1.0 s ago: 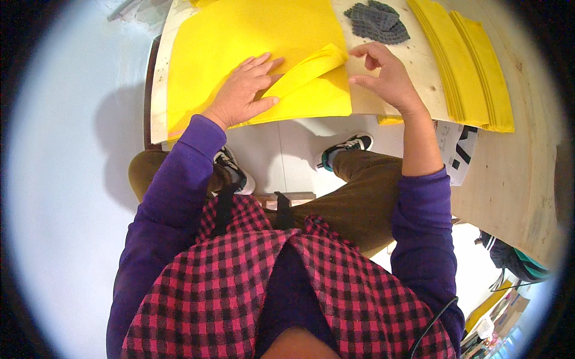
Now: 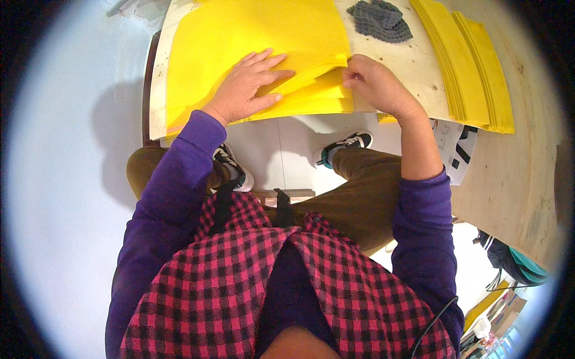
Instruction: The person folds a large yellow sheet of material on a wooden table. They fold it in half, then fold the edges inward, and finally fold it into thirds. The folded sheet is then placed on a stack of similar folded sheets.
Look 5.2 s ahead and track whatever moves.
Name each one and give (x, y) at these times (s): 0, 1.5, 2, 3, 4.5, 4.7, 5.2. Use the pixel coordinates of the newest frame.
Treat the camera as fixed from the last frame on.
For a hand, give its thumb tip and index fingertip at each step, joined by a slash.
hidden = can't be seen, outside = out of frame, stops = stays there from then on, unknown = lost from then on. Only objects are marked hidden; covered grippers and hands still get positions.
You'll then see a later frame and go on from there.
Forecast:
large yellow fabric sheet: (259, 47) (254, 53) (247, 52) (251, 46) stops
left hand: (279, 97)/(286, 71) (257, 123)/(260, 81) (214, 130)/(205, 95) (182, 113)/(189, 91) (178, 75)/(185, 76) stops
right hand: (348, 81)/(350, 76) (335, 89)/(324, 64) (347, 82)/(327, 67) (348, 75)/(331, 62) (346, 41)/(346, 40) (344, 36)/(347, 30) (191, 100)/(201, 61)

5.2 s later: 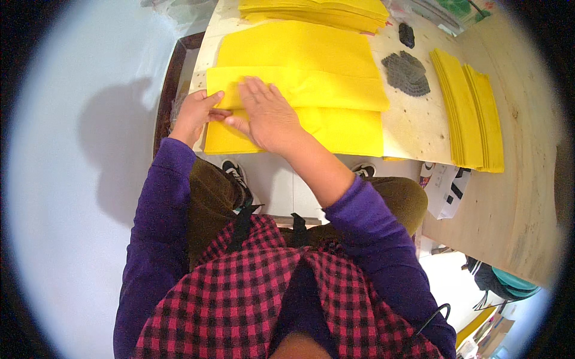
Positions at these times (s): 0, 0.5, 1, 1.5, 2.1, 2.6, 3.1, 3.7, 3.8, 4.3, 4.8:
left hand: (223, 92)/(226, 94) (224, 92)/(227, 94) (222, 92)/(225, 96) (219, 95)/(222, 98) (222, 93)/(224, 94) (225, 93)/(227, 93) (229, 100)/(229, 93) (229, 103)/(230, 94) (229, 104)/(230, 95) (229, 101)/(230, 95) (206, 78)/(226, 88)
right hand: (237, 120)/(250, 83) (344, 103)/(369, 86) (404, 84)/(414, 80) (415, 72)/(416, 81) (396, 86)/(396, 88) (377, 87)/(385, 82) (369, 87)/(375, 74) (350, 89)/(356, 71) (339, 88)/(345, 68) (291, 91)/(299, 69) (289, 144)/(302, 131)

